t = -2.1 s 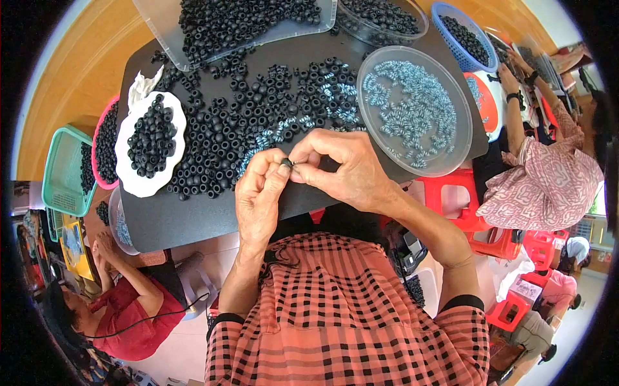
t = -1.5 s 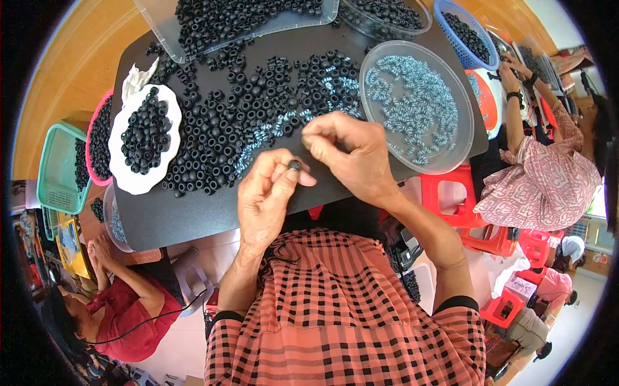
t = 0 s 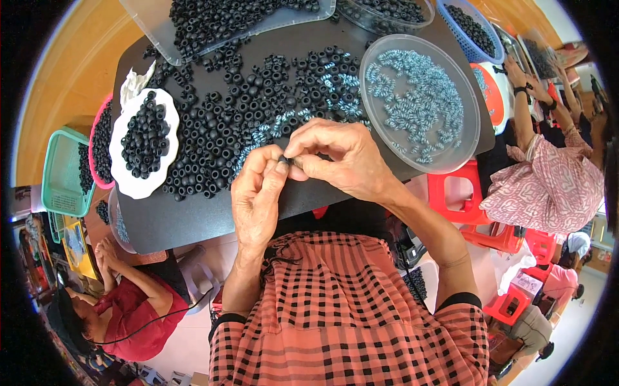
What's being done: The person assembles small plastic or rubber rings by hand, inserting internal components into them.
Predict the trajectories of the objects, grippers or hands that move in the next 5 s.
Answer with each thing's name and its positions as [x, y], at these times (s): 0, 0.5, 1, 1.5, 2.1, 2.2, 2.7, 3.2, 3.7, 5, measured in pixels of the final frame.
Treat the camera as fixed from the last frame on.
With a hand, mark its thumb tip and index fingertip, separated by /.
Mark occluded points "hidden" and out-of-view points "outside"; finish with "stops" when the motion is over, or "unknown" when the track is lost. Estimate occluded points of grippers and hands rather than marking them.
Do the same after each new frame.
black plastic ring: [283, 160] [289, 159] [294, 152] [299, 154] [301, 157] [301, 156] [302, 154] [304, 152] [318, 163] hidden
left hand: [279, 162]/[286, 154] [284, 162]/[291, 155] [288, 158]/[295, 149] [292, 158]/[300, 150] [295, 159]/[303, 154] [295, 159]/[303, 154] [291, 152]/[304, 149] [289, 149]/[296, 167] [272, 157]/[300, 160] [297, 161]/[317, 162]
right hand: [301, 163]/[290, 157] [304, 160]/[298, 151] [303, 162]/[291, 144] [299, 167]/[298, 137] [298, 168]/[299, 138] [298, 168]/[298, 139] [299, 164]/[296, 138] [301, 160]/[300, 140] [308, 170]/[317, 156] [274, 90]/[263, 80]

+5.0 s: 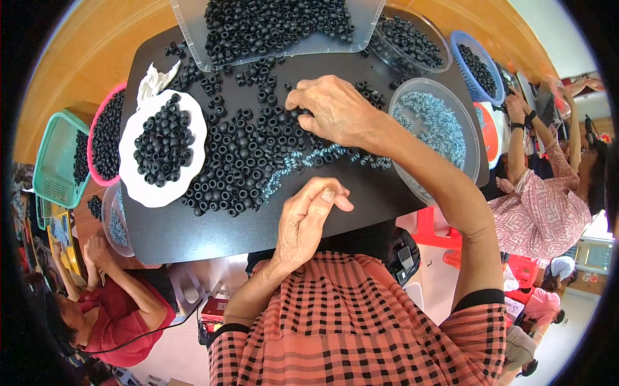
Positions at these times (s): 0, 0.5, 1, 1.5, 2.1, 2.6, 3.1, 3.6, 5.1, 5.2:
black plastic ring: hidden [306, 111] [320, 178] [325, 177] [327, 180] [319, 183] [310, 175] [317, 181] stops
left hand: [329, 189]/[342, 191] [330, 186]/[342, 188] [310, 176]/[318, 163] [320, 182]/[319, 166] [324, 188]/[323, 173] [314, 185]/[312, 167] [307, 180]/[310, 171] [312, 183]/[317, 177] [316, 188]/[320, 182] [316, 188]/[320, 183]
right hand: [304, 115]/[294, 104] [314, 117]/[304, 105] [331, 180]/[325, 174] [336, 182]/[336, 170] [335, 184]/[335, 173] [336, 185]/[334, 176] [340, 222]/[345, 212] [430, 110]/[424, 101] [412, 95]/[410, 90] [411, 95]/[408, 89]

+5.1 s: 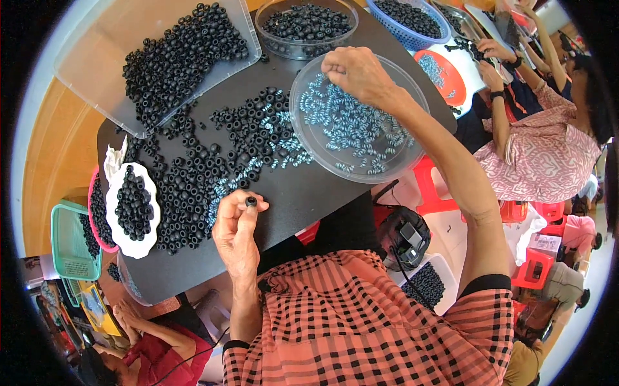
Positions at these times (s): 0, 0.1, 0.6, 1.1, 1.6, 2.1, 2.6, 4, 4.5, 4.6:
black plastic ring: [251, 202] [250, 202] [250, 202] [251, 201] [253, 200] [252, 196] [254, 196] [269, 199] [264, 199] [261, 200]
small blue metal spring: hidden hidden hidden hidden [294, 106] [257, 197] hidden hidden hidden hidden
left hand: [250, 206]/[249, 200] [250, 206]/[249, 202] [250, 206]/[249, 202] [251, 207]/[249, 203] [252, 206]/[252, 196] [251, 202]/[251, 191] [254, 201]/[254, 193] [270, 207]/[270, 196] [263, 205]/[265, 195] [261, 204]/[264, 194]
right hand: [330, 75]/[326, 71] [329, 76]/[324, 71] [331, 77]/[330, 72] [326, 84]/[328, 79] [303, 108]/[296, 103] [262, 196]/[253, 193] [262, 193]/[255, 188] [209, 124]/[202, 118] [220, 141]/[217, 132] [239, 154]/[238, 147]

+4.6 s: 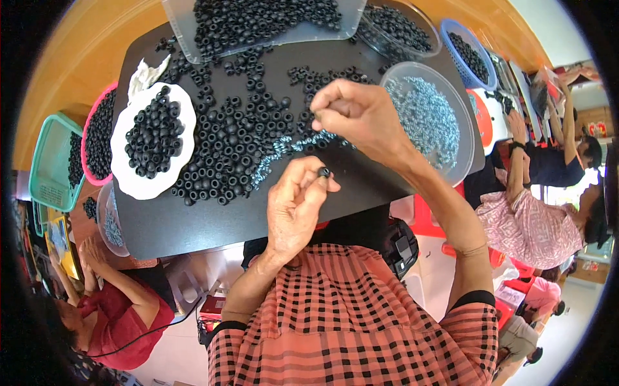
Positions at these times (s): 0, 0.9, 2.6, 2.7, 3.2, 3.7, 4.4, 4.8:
small black insert: [315, 117] [326, 168] hidden [325, 164] hidden hidden hidden hidden
left hand: [322, 177]/[327, 168] [314, 175]/[318, 162] [315, 173]/[318, 164] [314, 173]/[317, 164] [311, 173]/[319, 164] [313, 173]/[319, 164] [313, 174]/[320, 169] [307, 168]/[317, 162]
right hand: [319, 118]/[319, 111] [336, 168]/[328, 162] [327, 171]/[324, 158] [327, 172]/[325, 155] [318, 179]/[319, 149] [315, 178]/[320, 148] [314, 181]/[321, 152] [316, 174]/[321, 150]

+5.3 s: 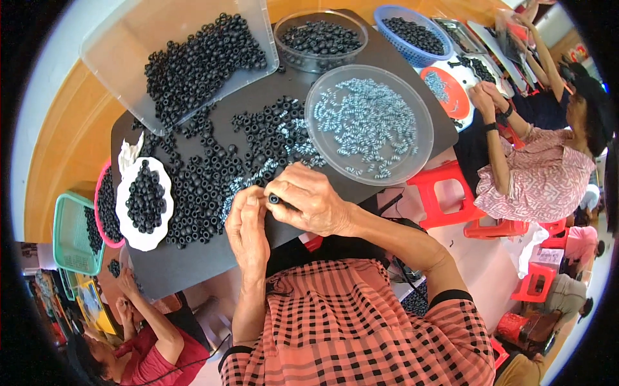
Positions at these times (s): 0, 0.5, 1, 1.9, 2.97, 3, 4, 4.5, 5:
black plastic ring: hidden hidden hidden hidden hidden hidden [252, 186] [269, 191] [270, 190]
left hand: [248, 198]/[260, 190] [261, 199]/[274, 197] [269, 201]/[280, 197] [284, 206]/[288, 200] [279, 200]/[288, 196] [279, 200]/[289, 196] [239, 194]/[255, 180] [258, 194]/[272, 187] [260, 194]/[268, 181]
right hand: [273, 205]/[274, 195] [309, 74]/[312, 70] [246, 75]/[243, 74] [250, 90]/[245, 86] [232, 113]/[225, 109] [231, 113]/[223, 108] [256, 194]/[247, 179] [274, 199]/[265, 182] [276, 196]/[267, 181]

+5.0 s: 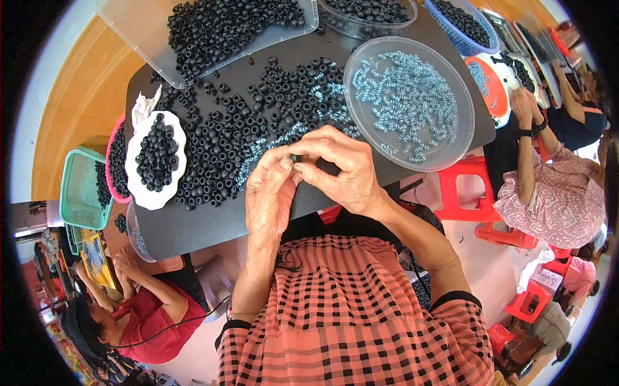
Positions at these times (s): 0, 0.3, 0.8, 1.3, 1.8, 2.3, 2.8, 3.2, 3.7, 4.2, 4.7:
small blue metal spring: hidden hidden hidden hidden hidden hidden hidden hidden hidden [364, 108] [304, 165]
left hand: [282, 162]/[293, 149] [281, 162]/[284, 145] [284, 163]/[285, 148] [288, 169]/[291, 156] [292, 170]/[296, 159] [294, 169]/[298, 160] [298, 169]/[302, 159] [297, 170]/[301, 161] [294, 170]/[300, 159] [295, 171]/[299, 160] [301, 168]/[302, 159]
right hand: [300, 166]/[293, 148] [298, 165]/[293, 149] [299, 164]/[291, 155] [333, 168]/[329, 157] [376, 65]/[377, 63] [379, 64]/[377, 61] [321, 115]/[315, 108] [383, 58]/[376, 51] [376, 98]/[372, 93] [372, 115]/[364, 107] [313, 164]/[304, 156]

